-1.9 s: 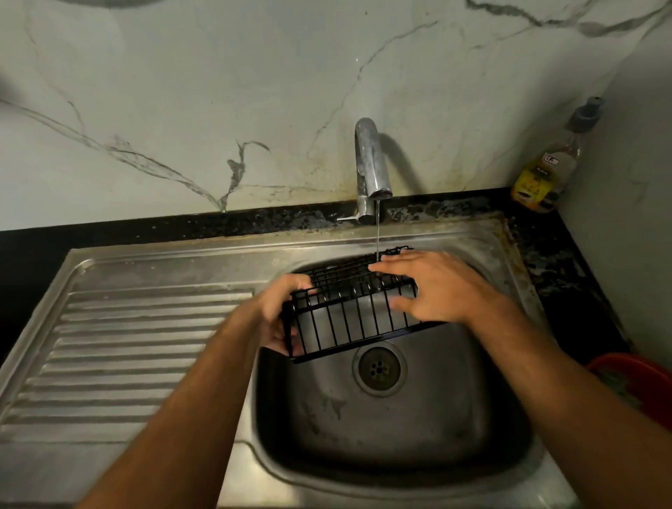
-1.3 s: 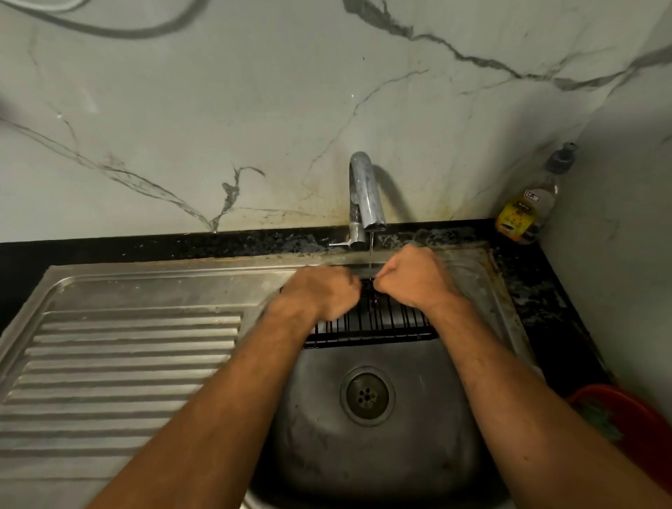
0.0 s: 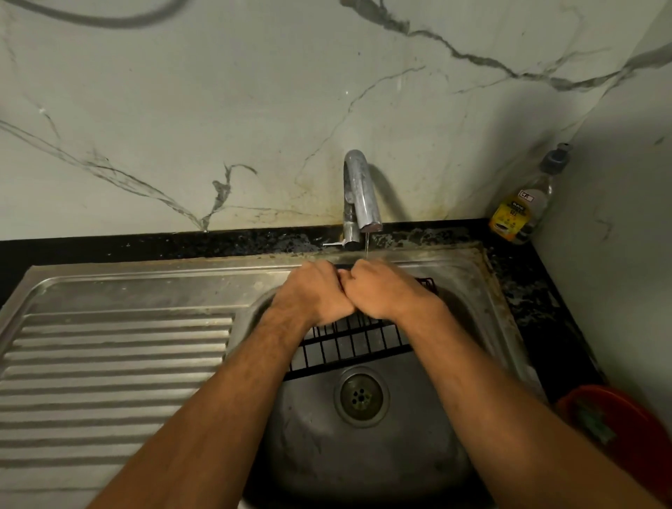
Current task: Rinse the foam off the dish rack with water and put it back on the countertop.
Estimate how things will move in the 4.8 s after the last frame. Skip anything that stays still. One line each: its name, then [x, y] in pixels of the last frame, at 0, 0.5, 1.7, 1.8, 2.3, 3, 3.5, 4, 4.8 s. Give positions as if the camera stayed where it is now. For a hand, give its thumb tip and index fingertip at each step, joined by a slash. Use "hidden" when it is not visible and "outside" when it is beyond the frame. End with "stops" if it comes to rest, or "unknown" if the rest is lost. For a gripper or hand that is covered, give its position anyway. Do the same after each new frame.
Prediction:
black wire dish rack: [355, 327] [339, 323] [375, 322] [376, 315] [374, 321] [370, 357] [364, 343] [374, 378] [376, 338]
left hand: [344, 297]/[337, 295] [323, 298]/[325, 301] [385, 272]/[381, 240] [371, 298]/[362, 263] [323, 316]/[316, 331] [310, 421]/[314, 356] [314, 351]/[293, 329] [309, 357]/[315, 358] [304, 350]/[317, 336]
right hand: [341, 272]/[361, 300] [386, 274]/[389, 265] [396, 328]/[367, 268] [404, 324]/[380, 263] [439, 350]/[442, 294] [443, 315]/[412, 325] [424, 375]/[421, 343] [445, 375]/[429, 352] [443, 380]/[436, 359]

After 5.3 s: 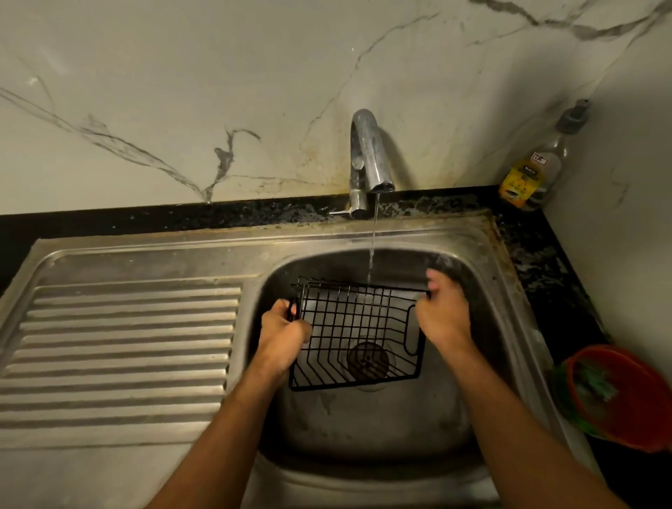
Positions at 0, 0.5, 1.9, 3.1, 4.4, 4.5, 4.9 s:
black wire dish rack: [357, 334] [377, 337] [369, 335] [382, 357] [89, 383] [58, 385] outside
left hand: [306, 335]/[308, 318] [340, 337]/[334, 318] [363, 334]/[335, 319] [356, 395]/[330, 323] [33, 420]/[44, 348] outside/[8, 348] outside
right hand: [422, 296]/[420, 276] [357, 205]/[348, 206] [407, 294]/[408, 312] [411, 400]/[429, 324] [112, 412]/[149, 325] [70, 414]/[118, 329] outside/[33, 332]

